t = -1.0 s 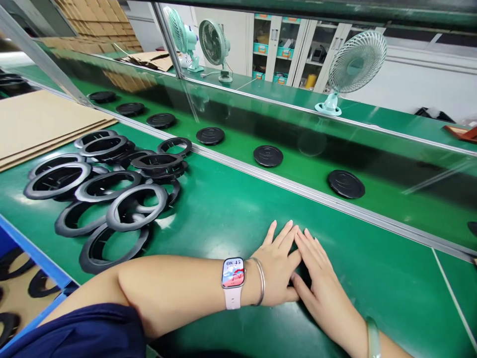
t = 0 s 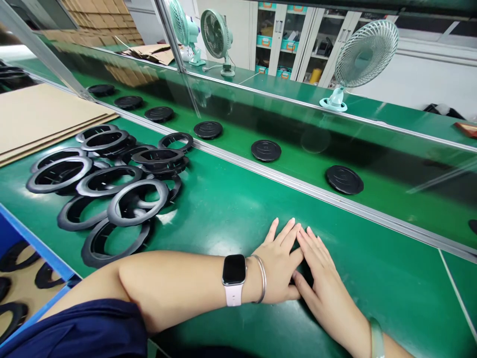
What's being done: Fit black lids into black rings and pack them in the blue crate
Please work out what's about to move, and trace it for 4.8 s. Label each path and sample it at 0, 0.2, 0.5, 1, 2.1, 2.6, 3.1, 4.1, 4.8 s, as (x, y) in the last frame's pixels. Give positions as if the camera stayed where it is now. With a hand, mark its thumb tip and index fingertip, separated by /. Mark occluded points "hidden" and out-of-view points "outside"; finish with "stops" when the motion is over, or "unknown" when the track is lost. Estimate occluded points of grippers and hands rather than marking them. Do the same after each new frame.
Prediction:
black plastic ring: (158, 156) (158, 156) (158, 156) (158, 156) (166, 160) (231, 216) (324, 297) (316, 256) (317, 272)
black round lid: (473, 227) (473, 227) (473, 227) (473, 227) (473, 227) (473, 227) (452, 215) (398, 200) (359, 256)
right hand: (299, 268)/(298, 234) (298, 268)/(298, 234) (298, 266)/(297, 234) (297, 267)/(298, 234) (293, 262)/(284, 237) (333, 220)/(328, 207) (439, 211)/(469, 209) (398, 198)/(403, 198) (367, 258)/(362, 250)

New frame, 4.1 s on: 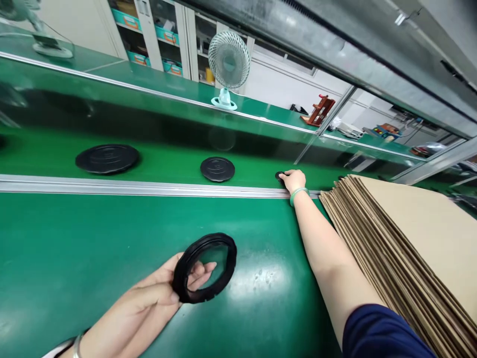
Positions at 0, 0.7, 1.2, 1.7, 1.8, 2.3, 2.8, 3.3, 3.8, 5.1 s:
black plastic ring: (205, 268) (214, 285) (220, 286) (225, 282) (226, 281) (226, 281) (227, 282) (225, 283) (223, 284) (230, 289)
black round lid: (282, 176) (248, 243) (225, 287) (231, 283) (230, 283) (230, 284) (231, 285) (231, 288) stops
left hand: (183, 288)/(201, 255) (207, 306)/(200, 282) (212, 313)/(206, 274) (218, 311)/(205, 276) (218, 311)/(205, 275) (214, 313)/(202, 277) (215, 312)/(202, 278) (214, 307)/(203, 274) (214, 309)/(203, 275) (219, 311)/(204, 262)
right hand: (281, 175)/(284, 174) (253, 240)/(250, 233) (218, 288)/(218, 273) (226, 284)/(221, 280) (226, 283)/(221, 279) (218, 289)/(220, 281) (220, 285)/(216, 265) (222, 286)/(216, 267) (220, 286)/(217, 265) (213, 295)/(224, 262)

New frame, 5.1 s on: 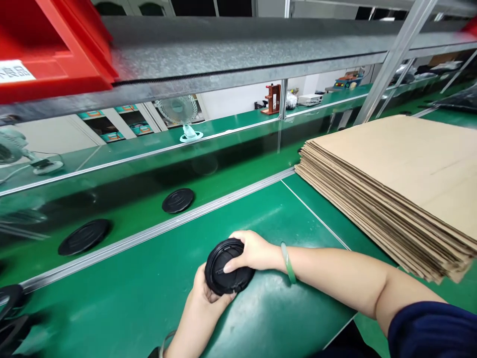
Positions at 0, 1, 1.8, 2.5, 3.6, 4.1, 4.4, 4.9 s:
black plastic ring: (230, 266) (226, 180) stops
black round lid: (230, 266) (226, 180) stops
black plastic ring: hidden outside (120, 290) (191, 253) hidden hidden hidden (196, 267)
black round lid: hidden (292, 156) (292, 156) (292, 156) (292, 156) (281, 159) (275, 160) (182, 275)
left hand: (236, 287)/(216, 262) (221, 282)/(224, 274) (138, 284)/(150, 267) (190, 277)/(200, 257) unknown
right hand: (224, 277)/(229, 254) (223, 278)/(209, 262) (220, 270)/(209, 245) (215, 241)/(219, 231) (268, 173)/(266, 169) (285, 155)/(289, 155) (279, 157)/(280, 158) (218, 251)/(210, 253)

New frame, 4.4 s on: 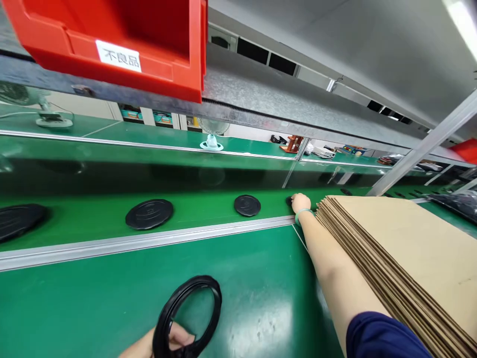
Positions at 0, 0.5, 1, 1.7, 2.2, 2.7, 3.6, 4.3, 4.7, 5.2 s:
black plastic ring: hidden (194, 315) (193, 314) (198, 314) (198, 316) (198, 314) (193, 312) (192, 308) (193, 307) (200, 305)
black round lid: (291, 202) (201, 342) (200, 335) (205, 326) (204, 324) (202, 320) (196, 316) (195, 311) (195, 309) (202, 306)
right hand: (293, 199)/(294, 199) (220, 306)/(207, 304) (199, 326)/(200, 318) (198, 331)/(203, 321) (197, 333)/(201, 322) (201, 327)/(193, 308) (204, 300)/(216, 290) (203, 297)/(218, 288) (199, 307)/(211, 285) (200, 312)/(212, 280)

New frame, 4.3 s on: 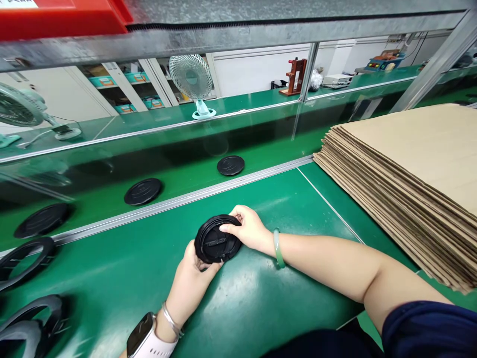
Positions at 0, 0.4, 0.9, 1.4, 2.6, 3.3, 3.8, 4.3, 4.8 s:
black plastic ring: (218, 239) (219, 238) (218, 239) (265, 155) (238, 162) stops
black round lid: (218, 239) (219, 238) (218, 239) (265, 155) (238, 162) stops
black plastic ring: (16, 343) (16, 343) (16, 343) hidden outside (223, 236) (221, 225) (230, 227) (226, 230)
left hand: (222, 257)/(210, 239) (222, 256)/(209, 236) (226, 257)/(211, 236) (225, 259)/(218, 234) (22, 342)/(34, 299) (241, 250)/(232, 250) (209, 228)/(217, 220) (232, 251)/(230, 240) (234, 243)/(232, 239)
right hand: (220, 229)/(231, 223) (217, 234)/(225, 221) (220, 238)/(226, 219) (260, 169)/(264, 158) (242, 206)/(242, 195) (244, 207)/(241, 197) (246, 207)/(242, 197) (247, 213)/(238, 208) (245, 214)/(236, 209)

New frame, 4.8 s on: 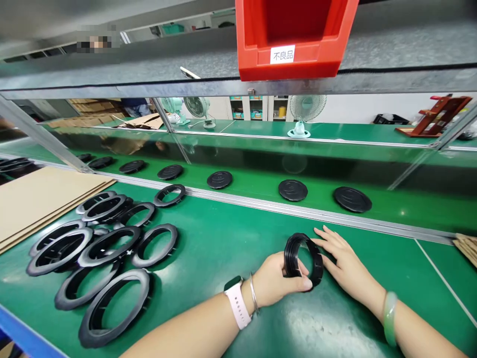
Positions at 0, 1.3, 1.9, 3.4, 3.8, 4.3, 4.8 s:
black plastic ring: (303, 262) (312, 267) (315, 273) (310, 261) (308, 258) (311, 261) (314, 265)
left hand: (313, 285)/(306, 276) (317, 300)/(304, 276) (318, 311)/(306, 286) (305, 284)/(298, 271) (307, 278)/(299, 266) (311, 282)/(304, 272) (315, 291)/(309, 275)
right hand: (319, 253)/(309, 240) (319, 255)/(310, 239) (315, 256)/(308, 242) (320, 245)/(309, 235) (356, 221)/(351, 215) (342, 230)/(338, 223) (341, 234)/(335, 226)

